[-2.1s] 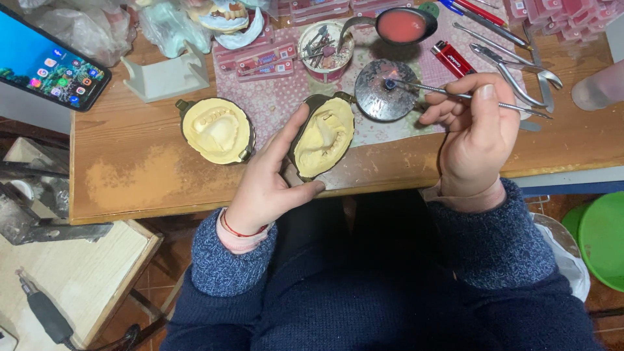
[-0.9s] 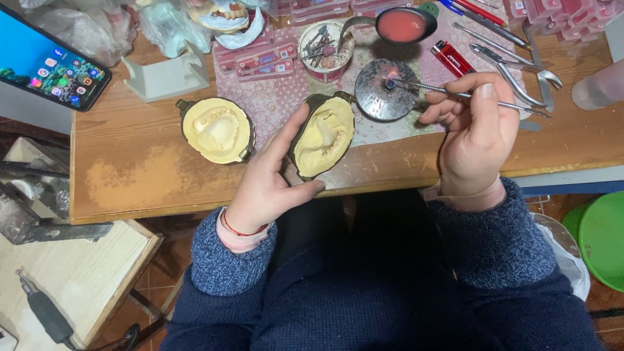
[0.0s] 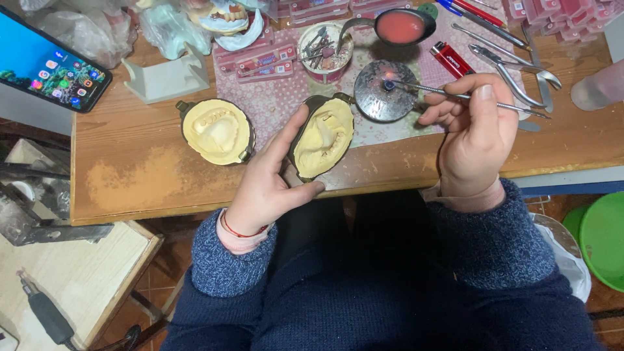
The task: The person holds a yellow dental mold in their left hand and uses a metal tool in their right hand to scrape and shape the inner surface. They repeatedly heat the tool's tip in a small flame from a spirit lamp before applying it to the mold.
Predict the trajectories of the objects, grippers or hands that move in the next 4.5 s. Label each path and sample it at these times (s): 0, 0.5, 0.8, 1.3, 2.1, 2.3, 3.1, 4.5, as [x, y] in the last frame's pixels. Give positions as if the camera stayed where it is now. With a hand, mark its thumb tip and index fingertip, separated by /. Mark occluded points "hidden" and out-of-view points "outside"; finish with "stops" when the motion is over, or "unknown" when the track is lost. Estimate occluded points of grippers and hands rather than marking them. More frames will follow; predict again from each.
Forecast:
thin metal wax carving tool: [469, 98] [469, 97] [469, 98] [469, 98] [469, 97] [469, 97] [470, 98] [374, 191]
left hand: [319, 188]/[303, 108] [319, 188]/[303, 108] [319, 188]/[303, 108] [319, 188]/[303, 107] [319, 187]/[303, 107] [319, 188]/[303, 107] [319, 187]/[303, 107] [320, 181]/[291, 102]
right hand: [491, 83]/[456, 92] [489, 84]/[456, 93] [490, 84]/[457, 92] [490, 83]/[455, 92] [490, 83]/[456, 92] [490, 82]/[456, 92] [492, 83]/[457, 92] [362, 177]/[356, 176]

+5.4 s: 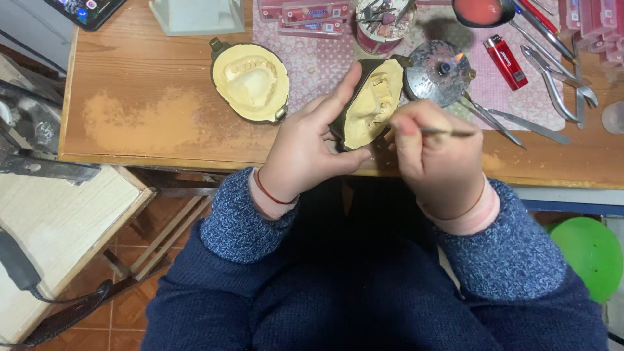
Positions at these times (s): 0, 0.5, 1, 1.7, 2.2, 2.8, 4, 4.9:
thin metal wax carving tool: [424, 130] [429, 139] [432, 116] [454, 154] [447, 151] [444, 144] [434, 176] [430, 163]
left hand: [364, 156]/[355, 63] [365, 151]/[357, 61] [363, 151]/[361, 62] [352, 158]/[367, 74] [350, 158]/[370, 76] [349, 156]/[369, 81] [346, 156]/[365, 81] [344, 155]/[364, 85]
right hand: [394, 113]/[395, 125] [409, 133]/[397, 129] [407, 119]/[400, 119] [444, 150]/[423, 144] [443, 146]/[422, 143] [441, 139]/[422, 138] [422, 175]/[411, 162] [424, 166]/[410, 155]

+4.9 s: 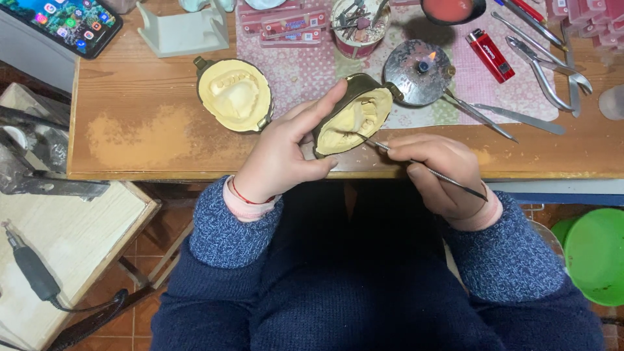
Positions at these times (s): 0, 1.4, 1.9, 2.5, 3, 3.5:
thin metal wax carving tool: [415, 163] [428, 168] [434, 163] [491, 147] [507, 90] [505, 94]
left hand: [329, 160]/[341, 90] [328, 161]/[339, 85] [330, 161]/[334, 79] [335, 161]/[329, 71] [343, 164]/[324, 62] [337, 165]/[327, 66]
right hand: [409, 166]/[395, 156] [413, 164]/[399, 157] [417, 157]/[407, 156] [471, 131]/[455, 132] [520, 76]/[495, 84] [525, 85]/[490, 89]

